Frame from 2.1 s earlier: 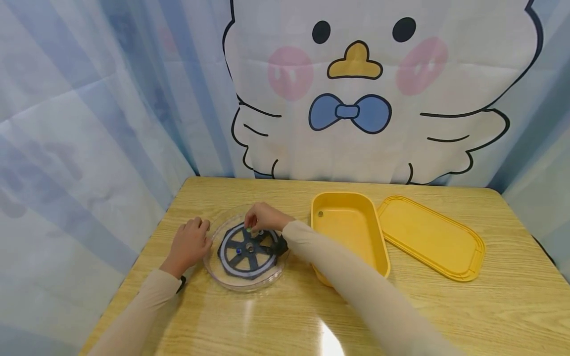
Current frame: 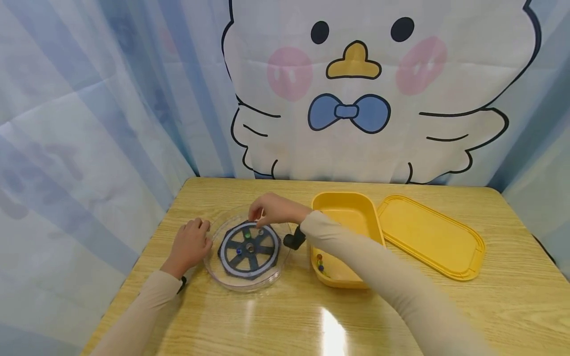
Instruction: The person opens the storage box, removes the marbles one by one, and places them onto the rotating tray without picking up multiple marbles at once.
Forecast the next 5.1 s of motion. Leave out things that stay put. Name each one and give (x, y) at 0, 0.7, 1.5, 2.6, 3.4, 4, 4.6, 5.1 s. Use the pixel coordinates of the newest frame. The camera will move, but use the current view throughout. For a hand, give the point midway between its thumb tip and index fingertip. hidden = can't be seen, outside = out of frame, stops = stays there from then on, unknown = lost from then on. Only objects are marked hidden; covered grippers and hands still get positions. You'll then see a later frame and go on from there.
dark green glass marble: (320, 214) (320, 214) (320, 214) (320, 216) (320, 203) (283, 198) (252, 214) (248, 222)
right hand: (255, 224) (311, 207) (322, 211) (321, 218) (321, 206) (284, 200) (255, 215) (251, 223)

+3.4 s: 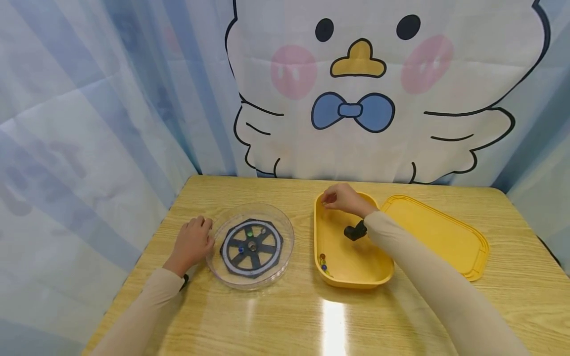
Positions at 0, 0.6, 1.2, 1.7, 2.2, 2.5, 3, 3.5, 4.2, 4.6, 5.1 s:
dark green glass marble: (323, 203) (286, 197) (255, 213) (250, 221) (248, 225) stops
right hand: (324, 205) (287, 199) (258, 214) (253, 222) (251, 225) (252, 226) (251, 226) (258, 215) (316, 227) (326, 245) (324, 254)

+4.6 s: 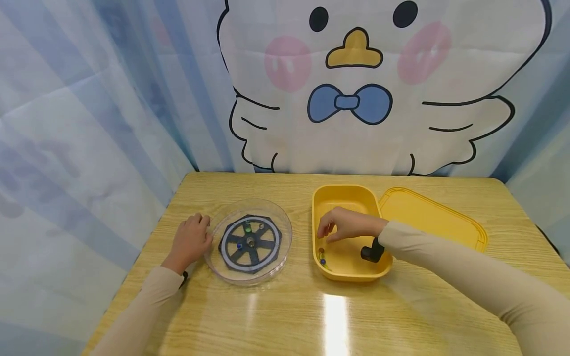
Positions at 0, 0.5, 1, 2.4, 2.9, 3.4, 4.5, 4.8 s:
amber glass marble: (322, 250) (322, 250) (321, 251) (308, 218) (266, 213) (234, 224) (227, 242) (227, 242)
right hand: (324, 240) (322, 249) (322, 251) (308, 221) (268, 216) (237, 225) (230, 243) (230, 240)

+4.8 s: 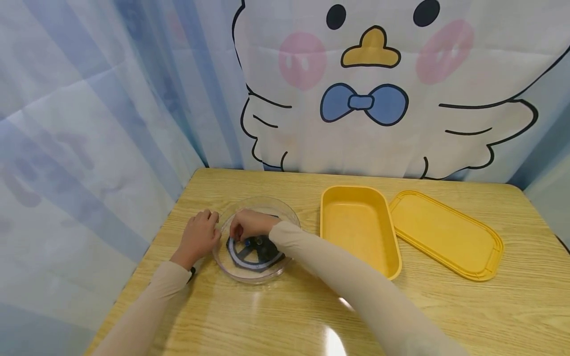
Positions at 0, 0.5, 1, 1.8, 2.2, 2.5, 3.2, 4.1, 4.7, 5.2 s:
yellow glass marble: (329, 257) (329, 257) (329, 257) (329, 257) (329, 256) (329, 256) (332, 249) (296, 219) (271, 223) (270, 229)
right hand: (238, 238) (253, 224) (310, 233) (331, 254) (329, 258) (331, 260) (334, 252) (298, 222) (273, 225) (272, 230)

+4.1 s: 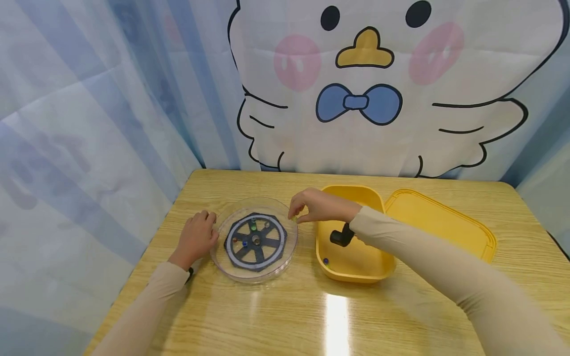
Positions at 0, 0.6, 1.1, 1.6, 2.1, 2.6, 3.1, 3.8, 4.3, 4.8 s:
yellow glass marble: (292, 219) (267, 223) (267, 229) (270, 233) stops
right hand: (295, 221) (270, 224) (269, 229) (273, 232) (274, 233) (276, 230) (289, 231) (330, 252) (328, 259) (327, 262)

